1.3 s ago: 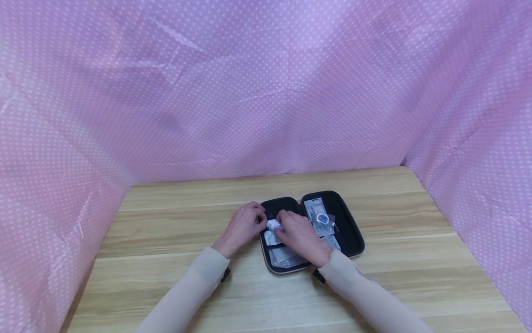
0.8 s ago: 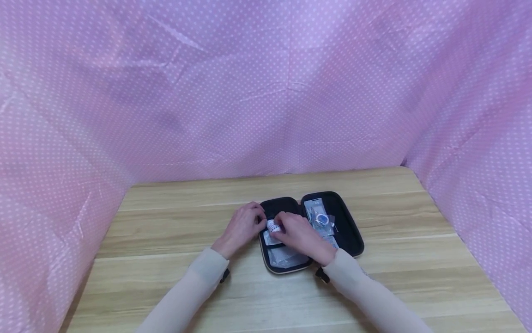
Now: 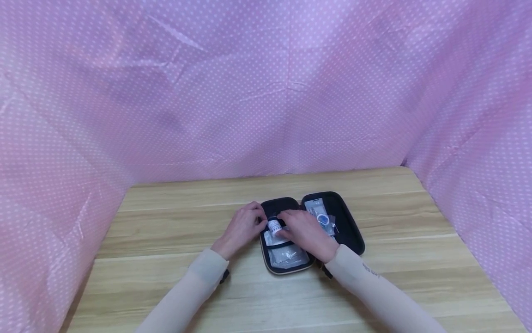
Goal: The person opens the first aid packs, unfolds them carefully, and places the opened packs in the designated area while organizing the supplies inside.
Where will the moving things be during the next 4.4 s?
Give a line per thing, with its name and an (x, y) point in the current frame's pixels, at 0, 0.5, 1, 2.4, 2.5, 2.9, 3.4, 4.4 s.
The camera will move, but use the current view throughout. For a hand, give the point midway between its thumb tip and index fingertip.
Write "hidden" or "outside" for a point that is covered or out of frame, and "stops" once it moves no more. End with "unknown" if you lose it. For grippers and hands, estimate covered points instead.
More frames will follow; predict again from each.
right hand: (275, 228) (276, 228) (278, 225) (282, 219) (287, 216) (307, 214) (320, 223) (319, 224)

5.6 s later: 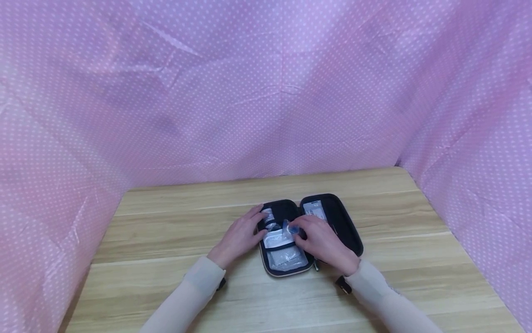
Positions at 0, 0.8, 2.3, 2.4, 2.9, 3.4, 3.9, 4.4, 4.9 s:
blue tape roll in clear wrapper: (293, 228) (293, 229) (289, 224) (288, 223) (286, 218) (282, 215) stops
right hand: (291, 233) (290, 233) (289, 230) (288, 229) (286, 222) (283, 219) (283, 220) (303, 219) (333, 213)

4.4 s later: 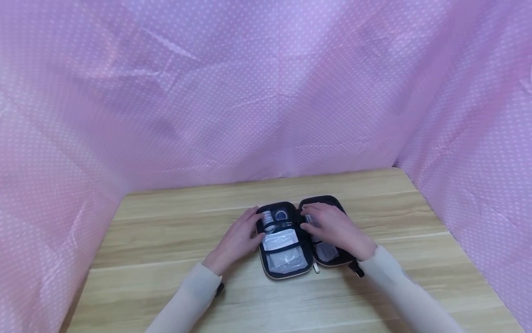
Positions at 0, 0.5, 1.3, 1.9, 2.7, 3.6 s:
right hand: (301, 221) (331, 214) (342, 217) (342, 212) (314, 219) (335, 214)

